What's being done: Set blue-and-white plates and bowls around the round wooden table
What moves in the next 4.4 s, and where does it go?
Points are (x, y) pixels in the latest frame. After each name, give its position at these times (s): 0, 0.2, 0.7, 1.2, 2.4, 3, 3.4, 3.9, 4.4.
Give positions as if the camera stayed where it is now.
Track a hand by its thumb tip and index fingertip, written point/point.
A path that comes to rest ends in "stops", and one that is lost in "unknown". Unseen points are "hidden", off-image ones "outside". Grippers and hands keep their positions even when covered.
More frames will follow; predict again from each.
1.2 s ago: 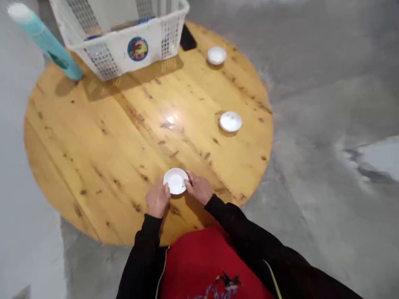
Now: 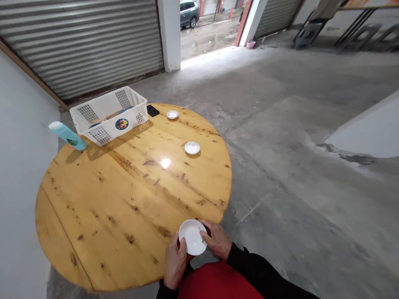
small white dish: (193, 237) (229, 231) (279, 209) (240, 161) (196, 148) (194, 150) (193, 152) (212, 149) (233, 124)
left hand: (184, 237)/(187, 238) (224, 230)/(224, 234) (272, 207)/(275, 212) (234, 163)/(234, 165) (194, 151)/(189, 152) (191, 154)/(185, 155) (190, 154)/(191, 156) (207, 151)/(209, 153) (228, 126)/(228, 128)
right hand: (201, 233)/(197, 232) (238, 228)/(233, 228) (288, 208)/(278, 206) (244, 157)/(241, 160) (199, 143)/(194, 145) (197, 145)/(192, 146) (196, 147)/(196, 149) (214, 145)/(213, 147) (235, 119)/(231, 123)

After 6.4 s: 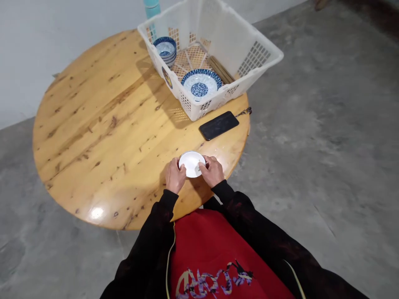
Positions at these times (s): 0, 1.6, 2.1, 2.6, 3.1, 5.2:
small white dish: (192, 164) (199, 183) (269, 181) (299, 165) (310, 91) (184, 54)
left hand: (181, 165)/(183, 162) (191, 177)/(192, 174) (269, 174)/(264, 171) (305, 158)/(296, 158) (322, 75)/(307, 87) (190, 50)/(187, 55)
right hand: (200, 163)/(198, 157) (206, 179)/(205, 176) (295, 178)/(280, 172) (321, 158)/(299, 155) (330, 76)/(305, 86) (185, 45)/(184, 48)

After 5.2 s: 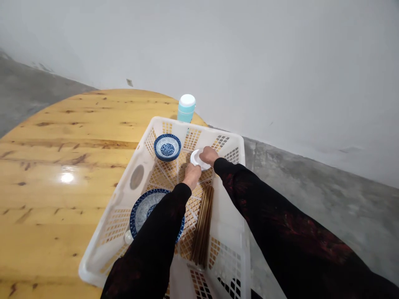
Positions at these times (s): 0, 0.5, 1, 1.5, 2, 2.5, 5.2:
left hand: (202, 165)/(200, 164) (182, 171)/(185, 175) outside outside outside outside unknown
right hand: (202, 157)/(202, 156) (226, 158)/(220, 150) (279, 214)/(274, 200) outside unknown

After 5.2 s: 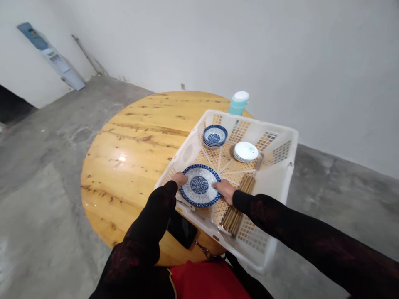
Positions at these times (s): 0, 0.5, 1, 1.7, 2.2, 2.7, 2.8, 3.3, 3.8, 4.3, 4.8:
blue-and-white plate: hidden (206, 181) (213, 192) outside outside (44, 272) (36, 261) (29, 218) (54, 192) (85, 165) (118, 148)

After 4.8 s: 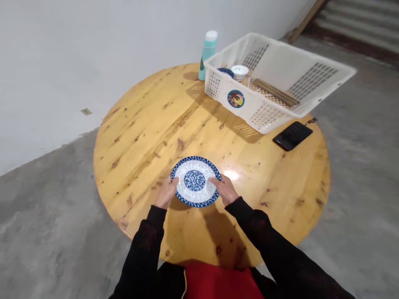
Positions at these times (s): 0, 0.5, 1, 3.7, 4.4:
blue-and-white plate: (195, 181) (187, 164) (181, 150) (244, 182) (247, 179)

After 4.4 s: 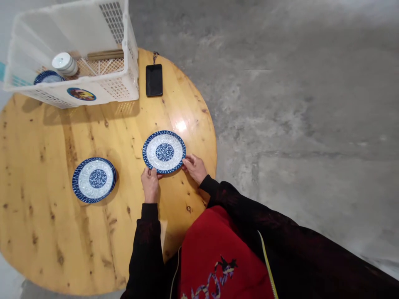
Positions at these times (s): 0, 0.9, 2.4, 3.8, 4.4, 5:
left hand: (158, 167)/(157, 168) (155, 169)/(157, 171) outside (72, 291)/(83, 275) (48, 250)/(62, 240) (74, 186)/(79, 177)
right hand: (182, 160)/(182, 159) (208, 156)/(207, 156) (178, 293)/(180, 276) (102, 270)/(107, 263) (84, 269)/(90, 261) (110, 200)/(114, 192)

